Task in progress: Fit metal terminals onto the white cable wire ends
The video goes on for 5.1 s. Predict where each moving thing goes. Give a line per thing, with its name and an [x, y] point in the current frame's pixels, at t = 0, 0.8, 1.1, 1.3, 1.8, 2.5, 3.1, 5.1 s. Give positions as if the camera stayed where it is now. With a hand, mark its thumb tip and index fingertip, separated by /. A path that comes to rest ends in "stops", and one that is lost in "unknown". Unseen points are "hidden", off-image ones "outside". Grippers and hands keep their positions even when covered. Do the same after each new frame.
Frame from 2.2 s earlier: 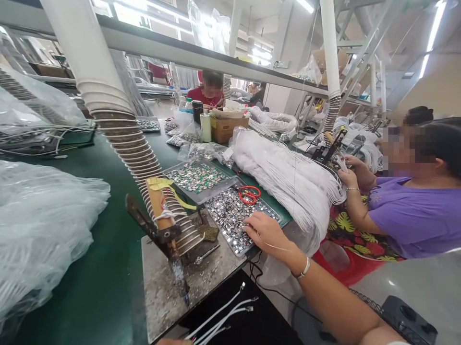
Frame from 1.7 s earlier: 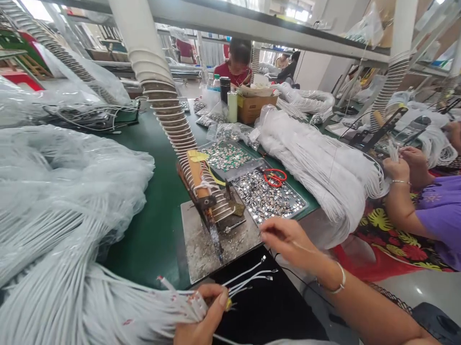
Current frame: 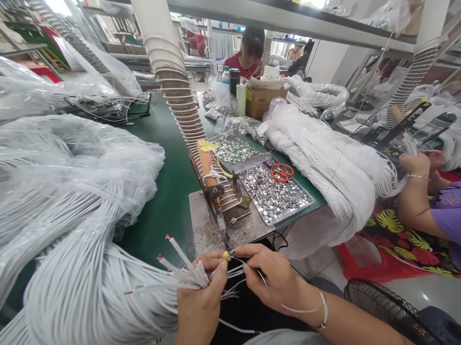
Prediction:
bundle of white cables: [94, 287] [96, 274] [95, 279] [93, 281] [95, 275] [96, 274] [79, 307] hidden
small yellow connector holder: [225, 256] [226, 255] [224, 255] [225, 253] [224, 250] [224, 252] [215, 301] hidden
thin solder wire: [281, 303] [278, 297] [277, 297] [277, 295] [275, 288] [274, 291] [301, 291] [283, 203]
small metal terminal: [230, 255] [231, 253] [229, 254] [229, 252] [229, 248] [229, 250] [265, 262] hidden
left hand: [224, 260]/[227, 269] [224, 261]/[226, 268] [223, 258]/[220, 269] [225, 258]/[220, 267] [227, 253]/[219, 264] [227, 256]/[220, 267] [201, 290]/[212, 290] unknown
right hand: [248, 270]/[246, 277] [247, 266]/[245, 274] [246, 269]/[244, 274] [245, 267]/[243, 271] [244, 261]/[242, 267] [242, 263]/[241, 267] [263, 262]/[261, 269] [262, 192]/[262, 195]

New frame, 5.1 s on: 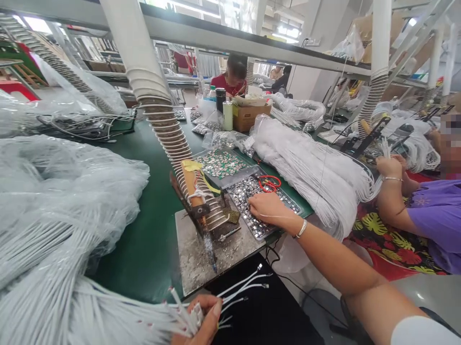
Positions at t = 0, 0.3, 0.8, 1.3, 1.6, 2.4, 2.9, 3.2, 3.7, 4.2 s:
bundle of white cables: hidden [58, 334] outside [60, 343] [61, 343] [58, 335] [61, 330] [58, 332] [60, 330] [62, 324]
small yellow connector holder: hidden [219, 331] [221, 315] [223, 315] [216, 302] [215, 277] [216, 280] [217, 284] [216, 280] [215, 276]
thin solder wire: [274, 217] [292, 248] [276, 330] [276, 330] [283, 329] [266, 324] [266, 325] [268, 327] [270, 326] [267, 315]
small metal terminal: hidden [251, 235] [226, 320] [227, 320] [224, 302] [220, 275] [221, 279] [222, 281] [221, 278] [219, 273]
right hand: [252, 206]/[253, 210] [255, 236]/[250, 239] [229, 321]/[225, 323] [232, 319]/[226, 323] [245, 296]/[231, 288] [233, 285]/[231, 296] [233, 290]/[231, 297] [234, 296]/[231, 302] [232, 291]/[228, 298] [230, 282]/[226, 288]

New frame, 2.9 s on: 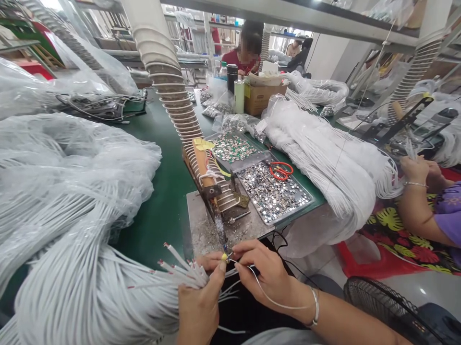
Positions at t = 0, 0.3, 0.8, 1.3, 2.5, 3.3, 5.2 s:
bundle of white cables: [86, 286] [84, 287] [84, 286] [86, 281] [86, 293] [84, 301] [81, 292]
small yellow connector holder: [224, 257] [225, 260] [224, 257] [223, 253] [227, 265] [231, 325] [222, 301]
thin solder wire: [272, 301] [274, 303] [276, 302] [274, 293] [274, 296] [272, 307] [282, 208]
small metal terminal: [229, 256] [230, 258] [229, 255] [228, 251] [237, 269] hidden hidden
left hand: [223, 261]/[222, 271] [225, 263]/[222, 274] [227, 258]/[218, 269] [225, 254]/[218, 265] [218, 280]/[227, 281] [224, 300]/[225, 337] [221, 277]/[223, 285]
right hand: [241, 267]/[238, 273] [242, 272]/[239, 277] [240, 268]/[236, 274] [238, 259]/[234, 265] [245, 268]/[246, 276] [228, 304]/[228, 309] [264, 195]/[265, 199]

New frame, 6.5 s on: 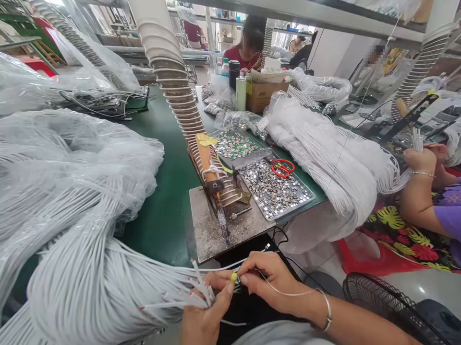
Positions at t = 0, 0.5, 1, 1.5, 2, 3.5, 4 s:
bundle of white cables: [95, 281] [96, 281] [95, 275] [97, 274] [95, 273] [97, 275] [87, 295]
small yellow connector holder: [234, 277] [228, 266] [227, 250] [226, 247] [226, 251] [232, 258] [218, 312]
thin solder wire: [281, 292] [288, 294] [274, 289] [270, 285] [270, 288] [275, 282] [287, 294]
small metal terminal: [238, 281] [235, 266] [232, 248] [232, 246] [230, 249] [236, 252] hidden
left hand: [229, 282]/[231, 293] [229, 278]/[231, 281] [224, 257]/[232, 262] [222, 254]/[226, 261] [224, 253]/[223, 264] [226, 264]/[228, 272] [219, 290]/[217, 300]
right hand: [242, 280]/[238, 285] [253, 265]/[244, 265] [244, 256]/[242, 264] [241, 254]/[239, 261] [241, 260]/[239, 266] [240, 255]/[241, 262] [254, 268]/[248, 276]

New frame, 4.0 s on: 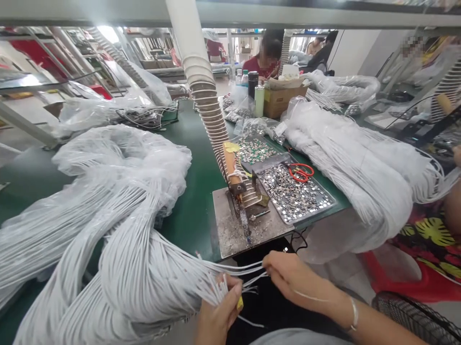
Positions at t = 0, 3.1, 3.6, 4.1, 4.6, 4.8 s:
bundle of white cables: [140, 270] [149, 251] [147, 260] stops
small yellow connector holder: [240, 303] [248, 275] [252, 270] [251, 272] [247, 254] [247, 248]
thin solder wire: [306, 296] [328, 225] [301, 281] [301, 287] [305, 291] [300, 293]
small metal terminal: hidden [295, 216] [256, 275] [258, 273] [253, 254] [253, 247]
left hand: [241, 283]/[238, 292] [248, 261]/[245, 265] [254, 276]/[251, 284] [247, 275]/[248, 284] [245, 258]/[243, 265] [245, 251]/[243, 258]
right hand: [273, 267]/[267, 274] [294, 211]/[294, 216] [257, 279]/[256, 279] [263, 269]/[255, 272] [270, 264]/[267, 271] [270, 266]/[268, 273]

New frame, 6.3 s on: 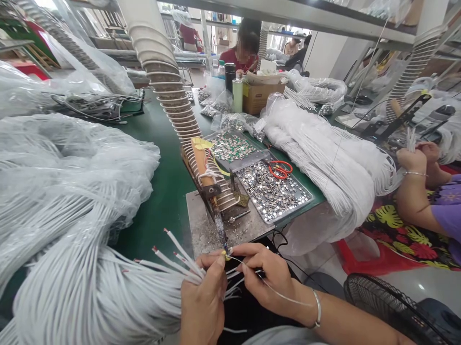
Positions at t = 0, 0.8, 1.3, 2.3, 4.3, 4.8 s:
bundle of white cables: [85, 287] [88, 281] [90, 285] [79, 305] hidden [97, 280]
small yellow connector holder: [224, 254] [223, 252] [232, 266] hidden hidden [228, 293]
thin solder wire: [278, 293] [276, 289] [278, 286] [269, 321] [297, 209] [293, 192]
small metal terminal: [228, 252] [228, 250] [237, 262] hidden hidden hidden
left hand: [225, 256]/[222, 265] [224, 254]/[221, 263] [229, 272]/[229, 273] [232, 306]/[226, 286] unknown
right hand: [245, 271]/[244, 278] [244, 267]/[243, 273] [242, 265]/[241, 271] [217, 314]/[212, 318] [271, 193]/[269, 195] [269, 194]/[270, 196]

